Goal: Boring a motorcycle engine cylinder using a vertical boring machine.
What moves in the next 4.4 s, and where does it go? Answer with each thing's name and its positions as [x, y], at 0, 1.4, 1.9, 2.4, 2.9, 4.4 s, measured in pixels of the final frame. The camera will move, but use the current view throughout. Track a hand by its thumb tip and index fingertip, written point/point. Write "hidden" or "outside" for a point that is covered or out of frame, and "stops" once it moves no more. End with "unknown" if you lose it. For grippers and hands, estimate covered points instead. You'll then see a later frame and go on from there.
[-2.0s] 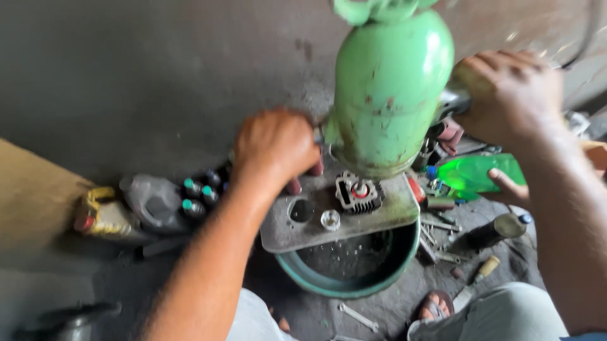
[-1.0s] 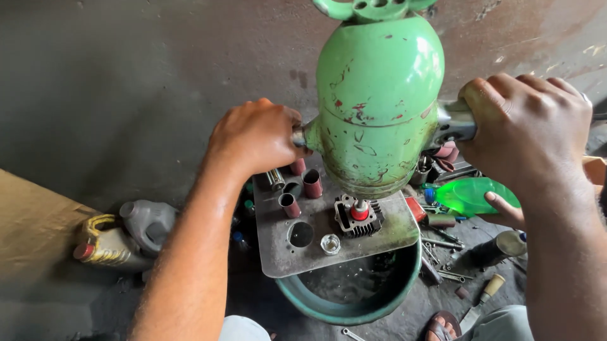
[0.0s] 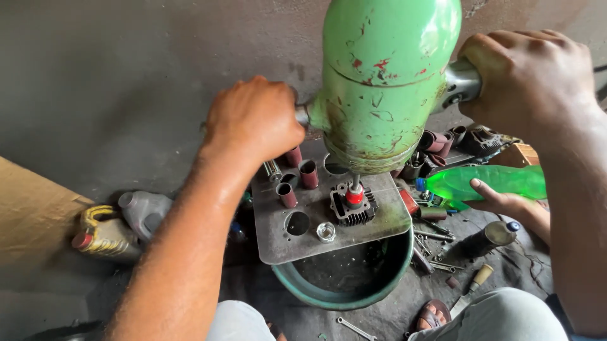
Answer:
green two-handled boring drill: [384, 76] [382, 85] [382, 92] [386, 106] [393, 72] [395, 69]
left hand: [284, 129]/[281, 123] [286, 137]/[283, 135] [299, 147]/[291, 144] [308, 156]/[306, 171] [283, 124]/[282, 121] [285, 124]/[281, 121]
right hand: [467, 94]/[468, 61] [462, 95]/[462, 59] [467, 104]/[474, 86] [454, 105]/[461, 86] [480, 94]/[482, 52] [477, 90]/[475, 45]

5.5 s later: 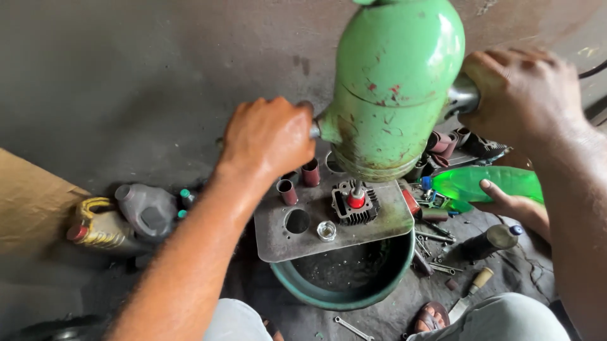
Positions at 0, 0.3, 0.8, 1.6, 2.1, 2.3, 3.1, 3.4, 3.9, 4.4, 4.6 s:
green two-handled boring drill: [394, 90] [400, 69] [390, 88] [403, 71] [399, 84] [389, 101] [411, 67] [399, 80] [392, 105] [408, 70] [416, 61]
left hand: [299, 138]/[295, 132] [296, 124]/[286, 113] [286, 135]/[285, 125] [286, 117]/[281, 115] [290, 125]/[289, 121] [296, 140]/[292, 139] [290, 118]/[286, 112] [284, 128]/[285, 128] [296, 150]/[297, 152] [291, 118]/[284, 116] [292, 102]/[289, 89]
right hand: [472, 105]/[471, 71] [482, 85]/[486, 52] [471, 110]/[477, 80] [477, 97]/[474, 47] [474, 119]/[487, 82] [471, 116]/[478, 92] [485, 88]/[473, 39] [484, 107]/[487, 67] [466, 120]/[473, 90] [482, 92]/[469, 39] [495, 90]/[484, 37]

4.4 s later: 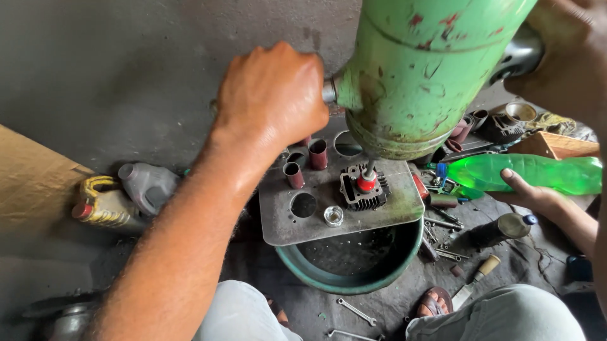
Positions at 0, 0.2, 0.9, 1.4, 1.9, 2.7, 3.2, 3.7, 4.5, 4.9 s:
green two-handled boring drill: [429, 52] [439, 42] [405, 84] [423, 57] [415, 64] [437, 78] [422, 61] [421, 57] [418, 59] [401, 64]
left hand: [301, 100]/[294, 99] [303, 83]/[300, 69] [301, 128]/[296, 127] [307, 107]/[299, 97] [297, 108]/[296, 94] [333, 119]/[329, 110] [312, 92]/[310, 82] [318, 90]/[313, 83] [310, 94]/[307, 80] [318, 12]/[324, 9]
right hand: [505, 79]/[497, 20] [521, 77]/[514, 18] [475, 101]/[495, 74] [501, 81]/[495, 29] [499, 94]/[509, 48] [471, 75]/[472, 51] [503, 68]/[509, 26] [483, 74]/[494, 43] [482, 81]/[494, 31] [434, 200]/[507, 95]

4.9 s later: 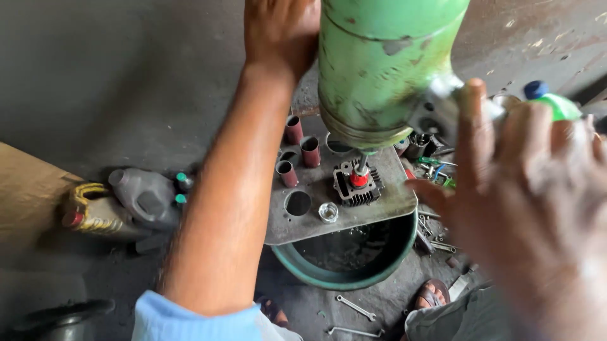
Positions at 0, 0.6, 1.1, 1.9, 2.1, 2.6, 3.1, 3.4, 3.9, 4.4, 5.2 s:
green two-handled boring drill: [387, 57] [395, 47] [369, 5] stops
gray honing tool with red top: [358, 179] hidden hidden [305, 198] [298, 201] [281, 210] stops
clear oil bottle with teal cap: hidden [385, 122] [385, 122] [385, 122] [385, 122] [443, 128] [498, 212] [505, 201] [505, 203] [491, 201] [486, 209]
left hand: [308, 12]/[313, 9] [331, 28]/outside [367, 193]/[361, 177] [301, 214]/[294, 197] [295, 226]/[287, 215] [342, 175]/[349, 172] [354, 184]/[356, 187] [357, 186]/[354, 191] [358, 184]/[351, 188] [356, 183]/[353, 187] [340, 187]/[341, 188]
right hand: [425, 187]/[487, 82] [371, 186]/[364, 177] [384, 182]/[385, 173] [394, 131]/[411, 118] [385, 126]/[385, 128] [436, 163]/[456, 132] [458, 205]/[456, 199] [461, 200]/[459, 195] [459, 196]/[459, 192] [452, 196]/[452, 190] [448, 197]/[448, 192]

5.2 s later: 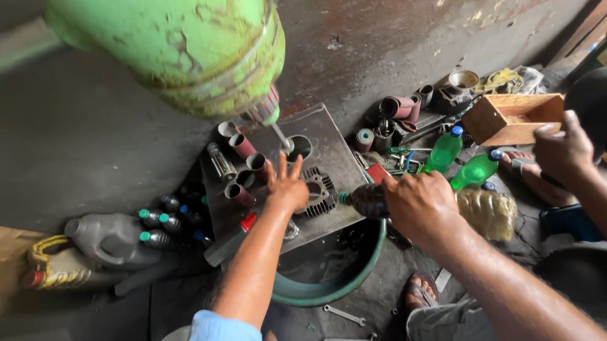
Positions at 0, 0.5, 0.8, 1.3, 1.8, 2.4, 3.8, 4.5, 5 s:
clear oil bottle with teal cap: [432, 207] [418, 200] [428, 204] [445, 194] [448, 204] [436, 218] [325, 120] stops
small silver piston: [290, 230] [292, 222] [292, 218] [313, 180] [321, 181] hidden hidden [314, 187] [319, 180]
left hand: [301, 198]/[303, 198] [298, 218]/[289, 197] [300, 226]/[286, 208] [319, 195]/[317, 172] [313, 168]/[317, 169] [337, 195]/[329, 187] [320, 226]/[321, 221] [329, 228]/[331, 217] [326, 216]/[333, 204]
right hand: [399, 196]/[400, 190] [398, 214]/[408, 187] [401, 206]/[398, 189] [408, 189]/[401, 177] [408, 195]/[405, 184] [412, 204]/[408, 193] [357, 164]/[371, 122] [409, 170]/[427, 137] [401, 170]/[414, 138]

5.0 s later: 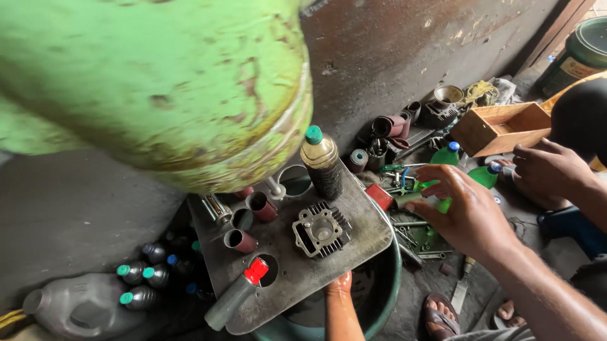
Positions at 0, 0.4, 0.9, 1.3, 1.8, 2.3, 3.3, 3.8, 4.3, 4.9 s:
small silver piston: [322, 230] [323, 226] [334, 220] [327, 218] [289, 244] stops
silver combination wrench: outside outside outside outside outside outside outside [357, 279] [334, 309] [348, 286]
bent silver socket wrench: outside outside outside outside outside outside outside [340, 304] hidden hidden
left hand: [323, 251]/[329, 237] [315, 242]/[325, 226] [320, 223]/[327, 214] [322, 210]/[326, 205] [332, 265]/[329, 274] [333, 337]/[326, 326] [339, 296]/[342, 299] [347, 303]/[352, 292] [332, 265]/[333, 271] [331, 243]/[315, 223]
right hand: [410, 207]/[418, 171] [406, 206]/[413, 167] [404, 201]/[411, 167] [402, 198]/[409, 164] [405, 291]/[405, 288] outside outside [351, 287]/[350, 285] [321, 250]/[310, 235] [324, 241]/[309, 229]

